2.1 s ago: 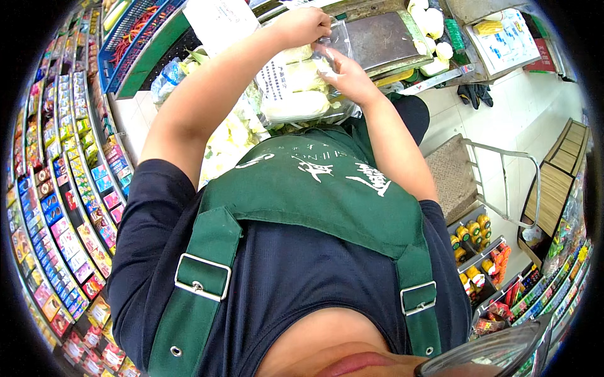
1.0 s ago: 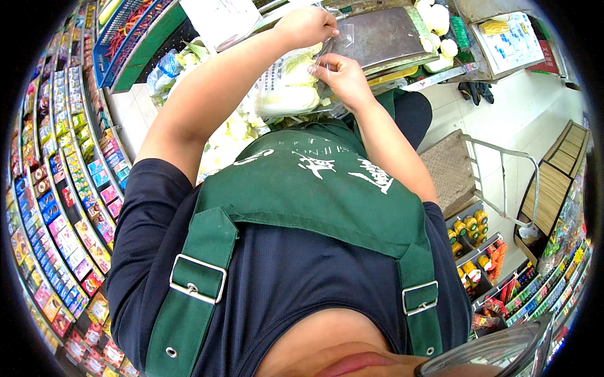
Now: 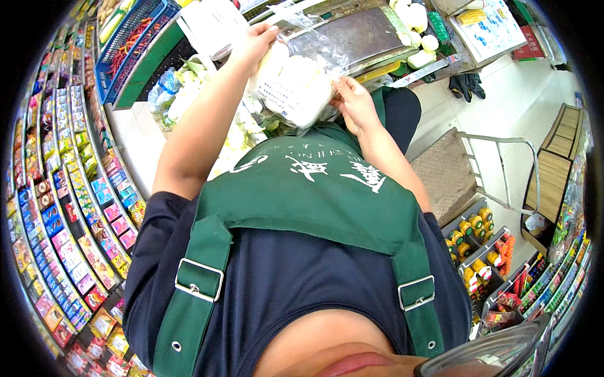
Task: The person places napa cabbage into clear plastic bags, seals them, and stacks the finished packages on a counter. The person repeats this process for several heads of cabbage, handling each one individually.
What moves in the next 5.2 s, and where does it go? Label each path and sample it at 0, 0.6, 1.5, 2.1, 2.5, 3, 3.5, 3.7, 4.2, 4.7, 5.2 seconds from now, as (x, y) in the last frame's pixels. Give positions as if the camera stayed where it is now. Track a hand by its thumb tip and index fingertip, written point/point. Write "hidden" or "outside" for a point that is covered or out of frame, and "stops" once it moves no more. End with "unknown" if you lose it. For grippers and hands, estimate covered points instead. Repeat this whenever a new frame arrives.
clear printed bag of napa cabbage: (294, 83) (300, 76) (300, 45) (322, 103) (328, 98) (288, 76) (281, 83) (283, 87) (296, 94) (289, 96) (287, 95)
left hand: (277, 29)/(281, 33) (264, 51)/(270, 56) (246, 38)/(253, 35) (266, 61)/(282, 63) (314, 117)/(304, 76) (260, 67)/(247, 58) (262, 76)/(248, 62) (265, 78)/(259, 64) (253, 63)/(247, 59) (244, 52)/(251, 56) (247, 52)/(246, 48)
right hand: (336, 78)/(329, 81) (333, 38)/(329, 42) (355, 16)/(348, 20) (343, 42)/(341, 42) (348, 41)/(343, 40) (307, 65)/(323, 41) (277, 63)/(279, 47) (276, 69)/(283, 59) (269, 56)/(261, 42) (257, 47)/(253, 41) (253, 50)/(250, 44)

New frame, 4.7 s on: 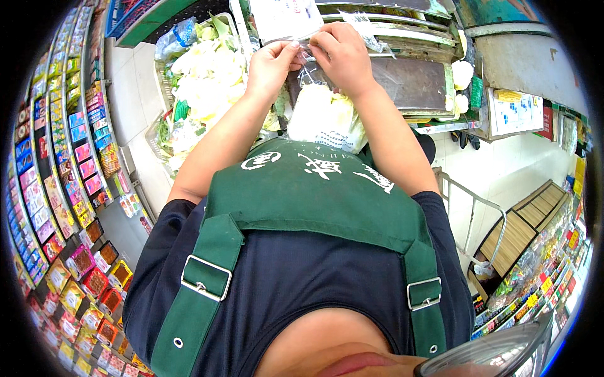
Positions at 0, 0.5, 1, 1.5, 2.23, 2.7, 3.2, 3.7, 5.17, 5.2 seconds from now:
clear printed bag of napa cabbage: (326, 113) (326, 112) (326, 114) (328, 96) (322, 96) (324, 96) (345, 109) (343, 111) (335, 81) (336, 80)
left hand: (297, 44)/(302, 51) (303, 48)/(302, 42) (307, 48)/(305, 45) (346, 144)/(364, 132) (352, 130)/(371, 118) (349, 129)/(367, 119) (342, 110)/(359, 97) (313, 85)/(308, 70) (295, 48)/(288, 45) (297, 48)/(288, 44)
right hand: (315, 47)/(315, 40) (311, 50)/(312, 43) (323, 41)/(326, 38) (366, 26)/(368, 27) outside (306, 61)/(306, 46) (368, 104)/(380, 91) (379, 87)/(373, 86) (382, 50)/(377, 51) (381, 50)/(377, 51)

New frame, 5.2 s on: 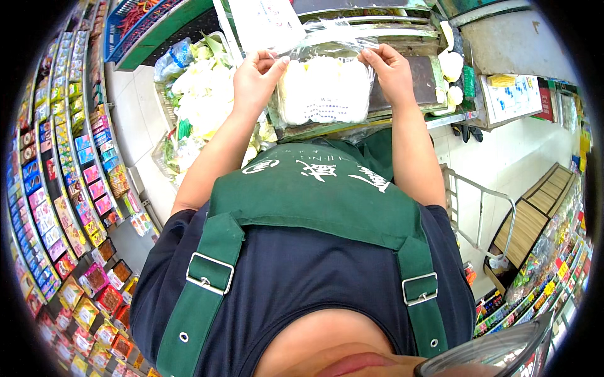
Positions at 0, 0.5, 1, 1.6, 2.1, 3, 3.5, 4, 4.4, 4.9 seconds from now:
clear printed bag of napa cabbage: (325, 87) (324, 89) (325, 87) (327, 89) (338, 89) (345, 88) (378, 96) (369, 107) (375, 115) (378, 118)
left hand: (284, 60)/(275, 57) (264, 43)/(258, 35) (262, 26)/(257, 24) (275, 36)/(271, 31) (304, 6)/(296, 6) (317, 43)/(310, 44) (358, 151)/(358, 151) (364, 84)/(387, 38) (359, 87)/(373, 80) (358, 85)/(360, 80)
right hand: (365, 52)/(361, 53) (370, 57)/(365, 56) (375, 55)/(367, 58) (378, 58)/(369, 59) (396, 71)/(388, 72) (400, 70)/(392, 73) (405, 44)/(393, 50) (380, 54)/(373, 44) (372, 166)/(399, 140) (395, 162)/(397, 156)

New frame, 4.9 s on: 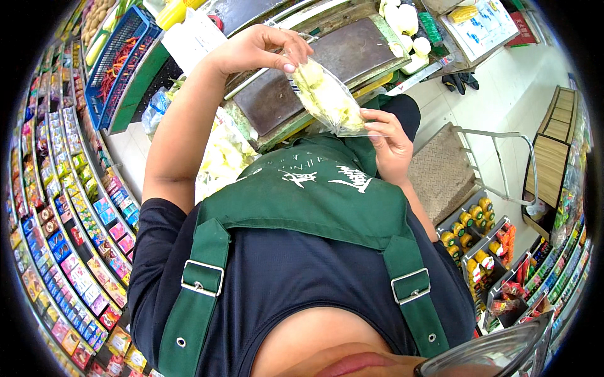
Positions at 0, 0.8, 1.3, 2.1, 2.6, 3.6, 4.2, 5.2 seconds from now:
clear printed bag of napa cabbage: (327, 96) (333, 90) (325, 92) (330, 83) (330, 82) (324, 80) (323, 83) (328, 57)
left hand: (292, 73)/(293, 68) (277, 56)/(286, 51) (267, 45)/(275, 43) (264, 37)/(272, 33) (272, 42)/(286, 36) (279, 109)/(283, 105) (279, 127)/(276, 121) (267, 31)/(270, 31)
right hand: (367, 133)/(366, 126) (410, 122)/(401, 113) (377, 123)/(365, 113) (404, 87)/(413, 76) (392, 89)/(381, 83) (370, 119)/(363, 111) (367, 138)/(366, 134) (405, 52)/(401, 51)

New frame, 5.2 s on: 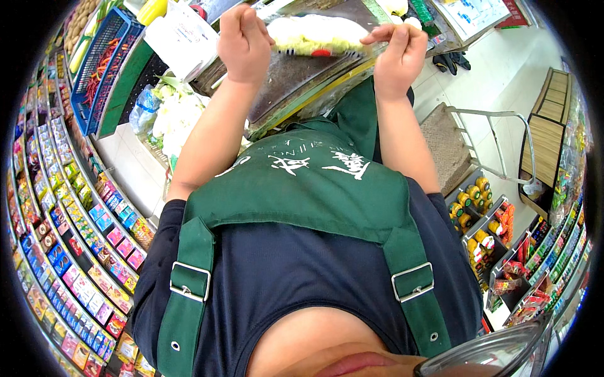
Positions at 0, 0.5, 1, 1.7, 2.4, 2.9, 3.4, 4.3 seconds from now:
clear printed bag of napa cabbage: (317, 36) (318, 42) (314, 55) (315, 66) (319, 65) (320, 51) (312, 62) (314, 62)
left hand: (251, 14)/(255, 13) (258, 31)/(257, 26) (256, 41)/(259, 47) (268, 62)/(267, 68) (266, 54)/(259, 42) (283, 66)/(277, 38) (261, 80)/(268, 77) (293, 73)/(288, 58)
right hand: (398, 28)/(393, 28) (394, 41)/(391, 37) (375, 48)/(372, 53) (362, 67)/(360, 73) (358, 68)/(351, 68) (352, 76)/(361, 46) (370, 83)/(375, 62) (343, 73)/(348, 62)

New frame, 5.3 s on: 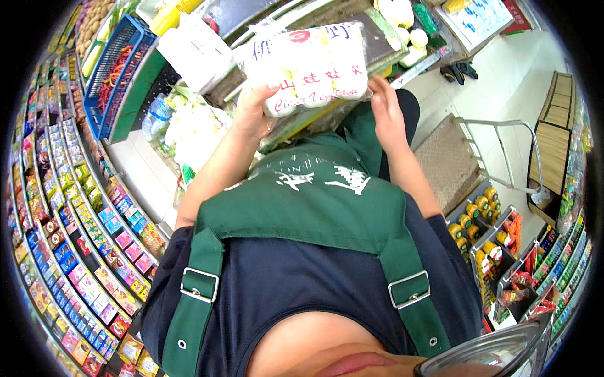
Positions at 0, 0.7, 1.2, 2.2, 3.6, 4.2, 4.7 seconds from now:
clear printed bag of napa cabbage: (307, 69) outside stops
stack of empty printed plastic bags: (196, 53) (196, 53) (196, 53) (196, 53) (191, 68) (206, 46) (209, 50)
left hand: (275, 81)/(286, 59) outside unknown
right hand: (367, 99)/(372, 82) (384, 119)/(384, 114) (413, 126)/(410, 121) (425, 49)/(427, 47) (412, 30)/(398, 17) (408, 26)/(397, 19) (407, 32)/(396, 27)

